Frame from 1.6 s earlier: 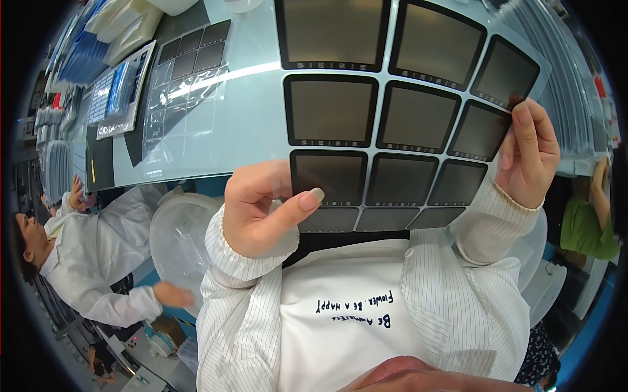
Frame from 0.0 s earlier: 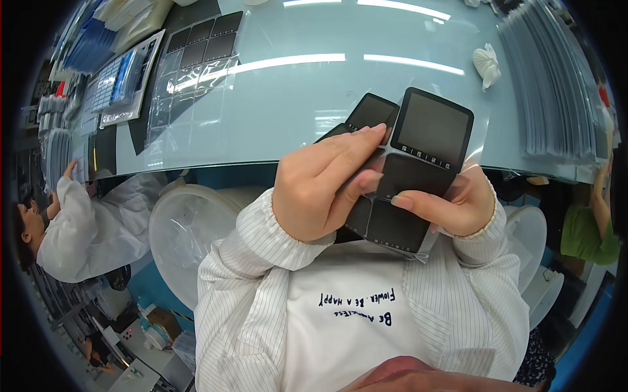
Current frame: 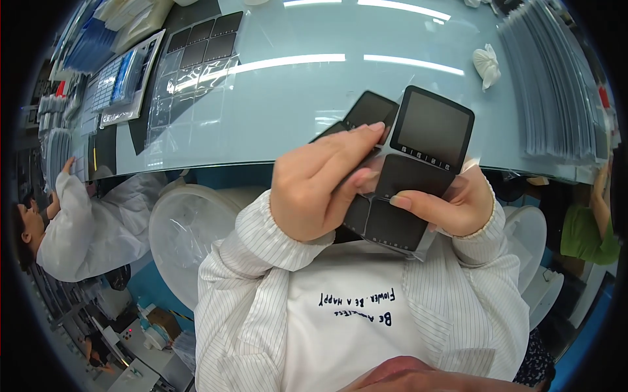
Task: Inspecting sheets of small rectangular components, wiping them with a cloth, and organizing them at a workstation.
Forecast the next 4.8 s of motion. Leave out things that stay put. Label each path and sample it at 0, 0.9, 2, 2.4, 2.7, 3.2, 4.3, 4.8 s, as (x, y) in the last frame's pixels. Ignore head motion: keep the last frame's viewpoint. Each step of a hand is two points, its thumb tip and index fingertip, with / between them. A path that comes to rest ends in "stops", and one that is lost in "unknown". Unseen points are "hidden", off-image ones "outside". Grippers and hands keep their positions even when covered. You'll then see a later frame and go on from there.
clear sheet filled with dark rectangular panels: (388, 184) (418, 180) (427, 120) (393, 108) (383, 100) (397, 55) (489, 53) (473, 48)
small dark rectangular panel: hidden (288, 176) (263, 181) (233, 176) (224, 174) (218, 172) (258, 147) (235, 139)
small dark rectangular panel: hidden hidden hidden hidden (367, 198) (375, 185) (443, 162) (433, 154)
left hand: (367, 175)/(366, 133) (333, 162)/(309, 91) (306, 166)/(289, 100) (262, 159)/(242, 99) (249, 158)/(232, 102) (243, 161)/(232, 109) (317, 126)/(304, 49) (290, 117)/(278, 41)
right hand: (405, 202)/(387, 164) (518, 117)/(501, 98) (555, 84)/(533, 57) (532, 45)/(503, 38) (521, 34)/(492, 28) (538, 1)/outside unknown

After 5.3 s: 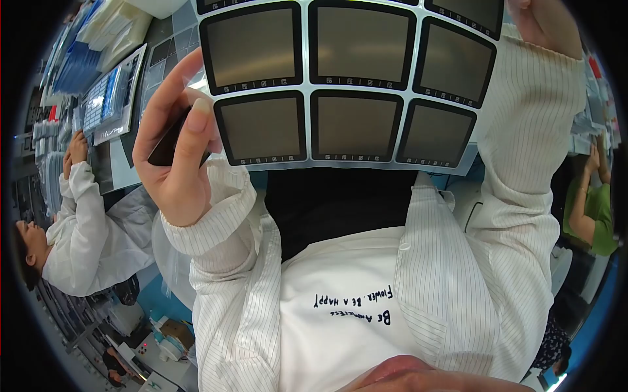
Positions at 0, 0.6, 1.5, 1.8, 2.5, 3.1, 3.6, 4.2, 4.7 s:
clear sheet filled with dark rectangular panels: (361, 12) (360, 15) (364, 60) (369, 64) (368, 68) (362, 73) (339, 61) (324, 53) (336, 52)
small dark rectangular panel: (173, 139) (175, 136) (236, 157) (238, 163) (234, 169) (256, 166) hidden hidden hidden
small dark rectangular panel: (355, 125) (354, 124) (371, 167) (375, 172) (370, 182) (365, 165) (347, 138) (332, 132) (278, 122)
left hand: (203, 116)/(188, 58) (206, 110)/(194, 55) (262, 145)/(266, 103) (266, 150)/(269, 105) (262, 156)/(258, 105) (282, 151)/(264, 97) (305, 134)/(282, 119) (339, 138)/(306, 145) (262, 128)/(262, 142)

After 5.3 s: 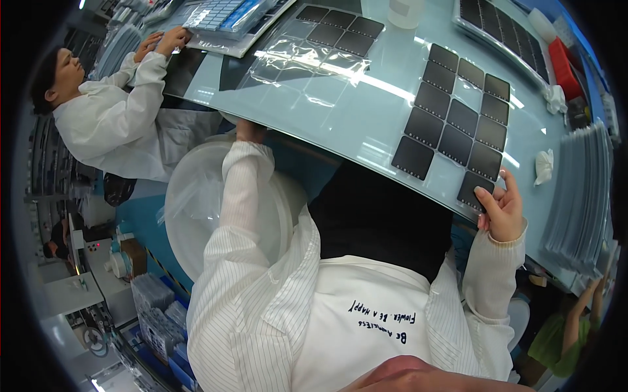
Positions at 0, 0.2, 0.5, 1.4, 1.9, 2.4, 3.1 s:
mostly empty clear sheet with a few dark panels: (314, 57) (314, 57) (314, 57) (313, 47) (337, 75) (456, 229) (420, 208)
left hand: (281, 106)/(284, 111) (271, 115)/(268, 118) (208, 111)/(199, 114) (289, 46)/(274, 45) (267, 24)/(275, 23) (407, 190)/(395, 185) (381, 233)/(374, 228)
right hand: (481, 188)/(492, 167) (479, 190)/(492, 168) (474, 194)/(489, 171) (508, 210)/(518, 190) (495, 198)/(503, 178) (462, 176)/(489, 119) (420, 234)/(431, 162)

